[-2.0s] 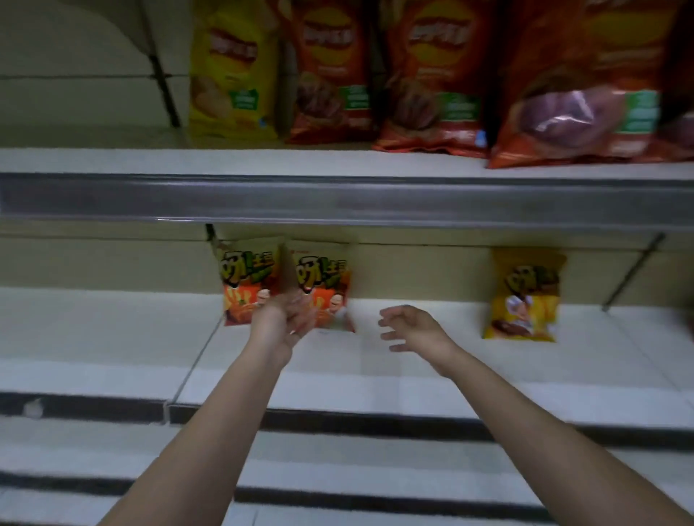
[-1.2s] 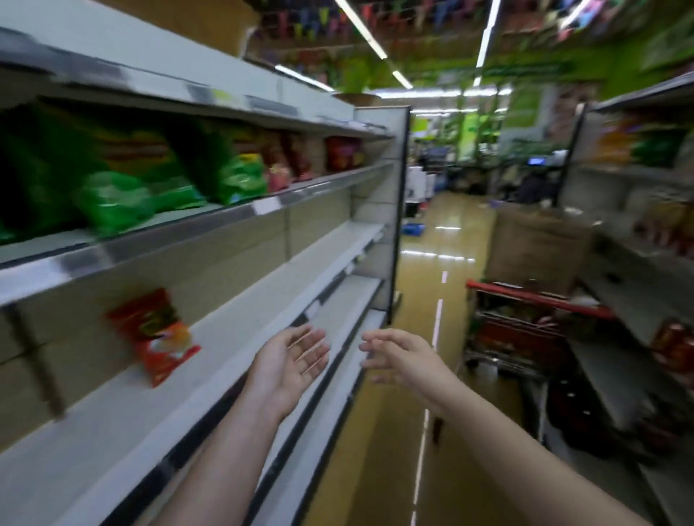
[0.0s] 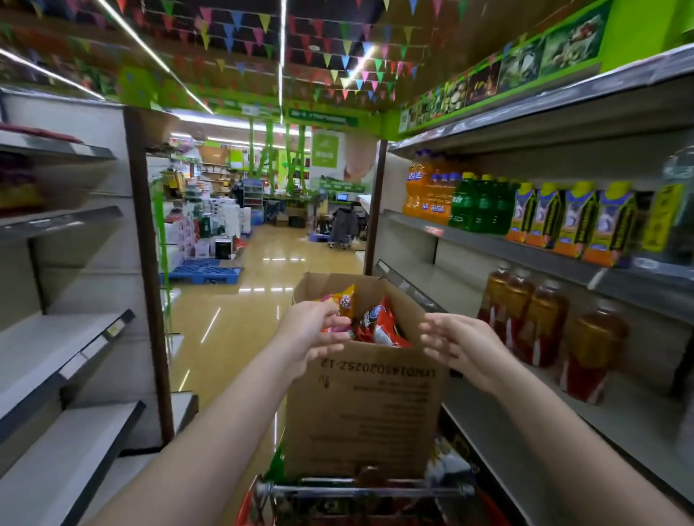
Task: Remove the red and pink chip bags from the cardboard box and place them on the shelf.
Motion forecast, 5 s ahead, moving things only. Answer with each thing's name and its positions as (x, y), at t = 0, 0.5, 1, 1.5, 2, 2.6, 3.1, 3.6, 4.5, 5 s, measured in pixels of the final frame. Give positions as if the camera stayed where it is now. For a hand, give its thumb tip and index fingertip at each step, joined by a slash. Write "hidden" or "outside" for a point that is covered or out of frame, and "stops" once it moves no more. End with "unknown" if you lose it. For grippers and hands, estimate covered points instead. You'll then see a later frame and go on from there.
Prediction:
red potato-stick bag with cartoon chef: hidden (395, 341) (371, 308) (343, 275) (346, 269) (338, 248) (340, 238) (232, 239) hidden hidden
shiny pink Copico chip bag: hidden hidden (365, 370) (365, 370) (359, 373) (395, 325) (397, 261) (291, 219) outside hidden
left hand: (335, 305)/(341, 306) (350, 265)/(353, 267) (380, 288)/(363, 293) (349, 284)/(325, 278) (352, 278)/(329, 274) (332, 257)/(326, 257) (335, 249)/(328, 248) (208, 257)/(208, 248) unknown
right hand: (432, 321)/(421, 318) (374, 317)/(384, 319) (370, 285)/(384, 293) (377, 342)/(375, 341) (379, 389)/(362, 383) (387, 338)/(407, 334) (395, 270)/(415, 277) (298, 230)/(302, 233) outside unknown

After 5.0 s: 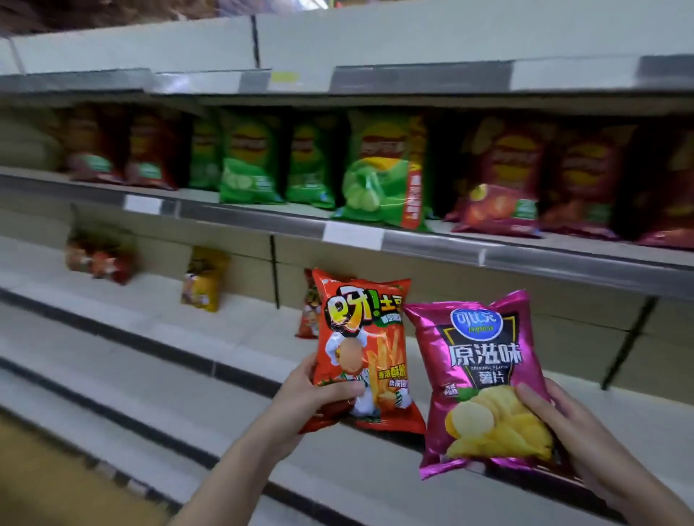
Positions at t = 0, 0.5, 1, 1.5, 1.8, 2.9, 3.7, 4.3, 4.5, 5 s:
red potato-stick bag with cartoon chef: (363, 352) (198, 373) (366, 328) (373, 327) (373, 331) (382, 326) stops
shiny pink Copico chip bag: (485, 382) (318, 381) (428, 366) (435, 345) (410, 344) (600, 390) outside hidden hidden outside
left hand: (367, 397)/(355, 362) (181, 408)/(194, 389) (349, 348)/(346, 333) (361, 341)/(353, 331) (358, 341)/(355, 333) (586, 402)/(579, 378) unknown
right hand: (522, 413)/(498, 374) (332, 385)/(347, 387) (448, 378)/(459, 380) (448, 351)/(467, 364) (424, 350)/(443, 365) (628, 425)/(658, 433) unknown

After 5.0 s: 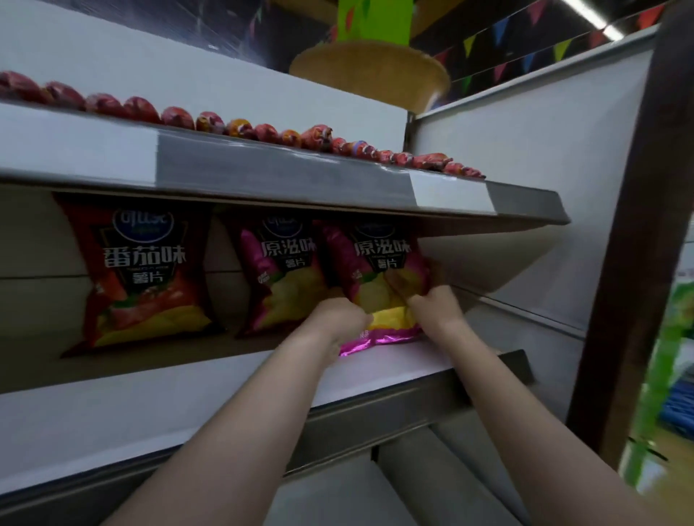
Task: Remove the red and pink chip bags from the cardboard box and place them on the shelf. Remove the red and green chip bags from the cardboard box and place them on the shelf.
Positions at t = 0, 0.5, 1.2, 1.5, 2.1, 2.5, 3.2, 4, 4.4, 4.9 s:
shiny pink Copico chip bag: (380, 282) (396, 273) (390, 281) stops
left hand: (371, 319)/(357, 319) (383, 309)/(362, 285) (72, 290)/(84, 301) unknown
right hand: (392, 284)/(408, 294) (407, 287)/(410, 301) (78, 300)/(65, 293) unknown

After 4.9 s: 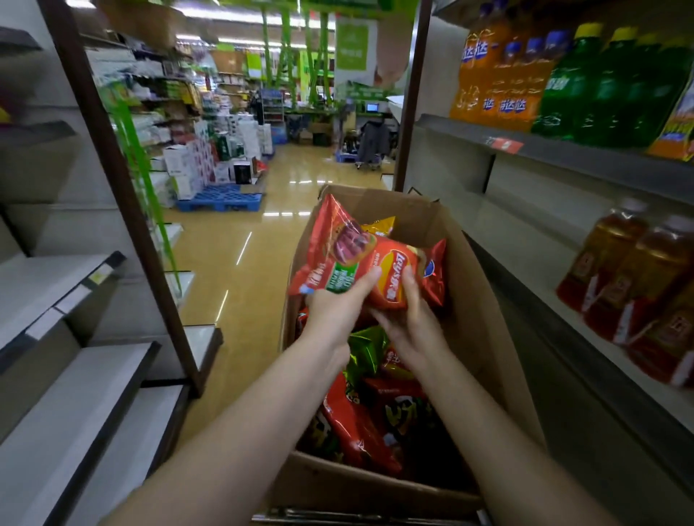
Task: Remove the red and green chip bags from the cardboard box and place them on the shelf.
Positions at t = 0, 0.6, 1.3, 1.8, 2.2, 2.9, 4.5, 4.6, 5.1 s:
red Lay's chip bag: (356, 260) (344, 267) (302, 223) (223, 229) outside outside outside outside hidden
green Copico cucumber chip bag: (367, 352) (368, 348) (437, 318) (354, 213) (10, 243) outside outside outside outside
left hand: (382, 267)/(352, 276) (362, 270)/(310, 250) (320, 226)/(271, 213) (230, 173)/(126, 115) outside outside outside unknown
right hand: (401, 271)/(389, 274) (352, 395)/(342, 378) (448, 251)/(443, 256) (392, 104)/(380, 120) (75, 110)/(70, 134) outside outside outside outside

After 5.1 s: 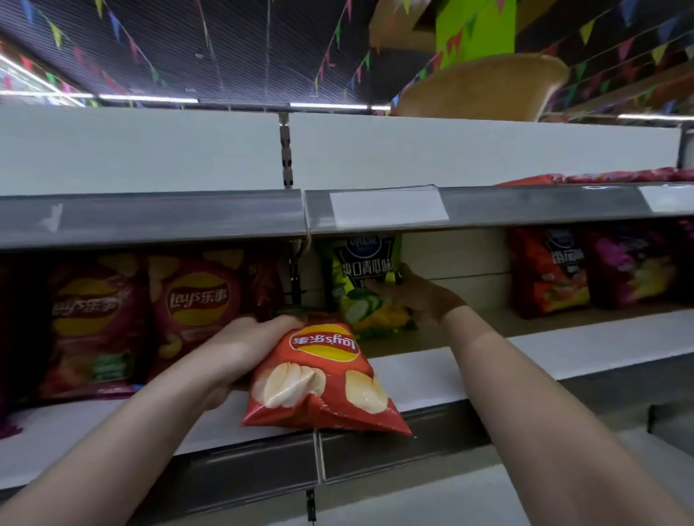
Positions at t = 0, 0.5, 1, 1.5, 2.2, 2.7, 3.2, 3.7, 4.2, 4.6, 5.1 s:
red Lay's chip bag: (322, 369) (318, 362) (345, 344) (350, 340) (279, 367) (190, 411) outside outside hidden hidden hidden
green Copico cucumber chip bag: (367, 284) (357, 272) stops
pink Lay's tomato chip bag: (197, 304) (197, 304) (197, 304) (230, 311) (88, 342) (80, 340) (54, 332) stops
left hand: (307, 317)/(299, 344) (292, 304)/(274, 324) (255, 353)/(230, 352) (256, 322)/(222, 327) (96, 369)/(43, 350) (85, 379)/(41, 348) outside/(25, 385) outside unknown
right hand: (362, 288)/(379, 268) (340, 274)/(339, 304) (351, 301)/(354, 315) (356, 302)/(357, 326) (305, 313)/(306, 336) (228, 341)/(247, 356) outside/(97, 327) outside unknown

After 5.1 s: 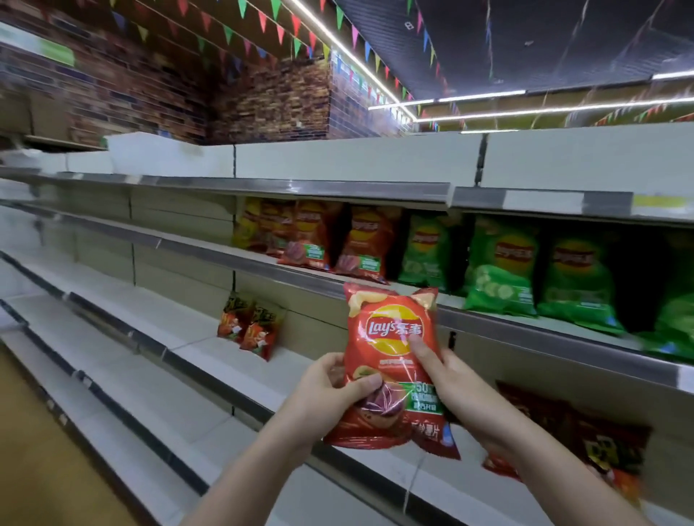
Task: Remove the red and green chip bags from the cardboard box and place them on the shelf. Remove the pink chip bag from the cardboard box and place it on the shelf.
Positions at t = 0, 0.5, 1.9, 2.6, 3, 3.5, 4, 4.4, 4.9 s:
red Lay's chip bag: (390, 369) (269, 280) (247, 225) (211, 216) hidden hidden hidden hidden hidden
left hand: (386, 374)/(360, 356) (264, 279)/(260, 285) (250, 239)/(251, 242) (230, 220)/(233, 220) (304, 265)/(305, 267) (545, 453)/(554, 472) unknown
right hand: (404, 336)/(399, 346) (266, 259)/(277, 268) (251, 238)/(261, 223) (246, 238)/(249, 226) (313, 287)/(321, 277) outside unknown

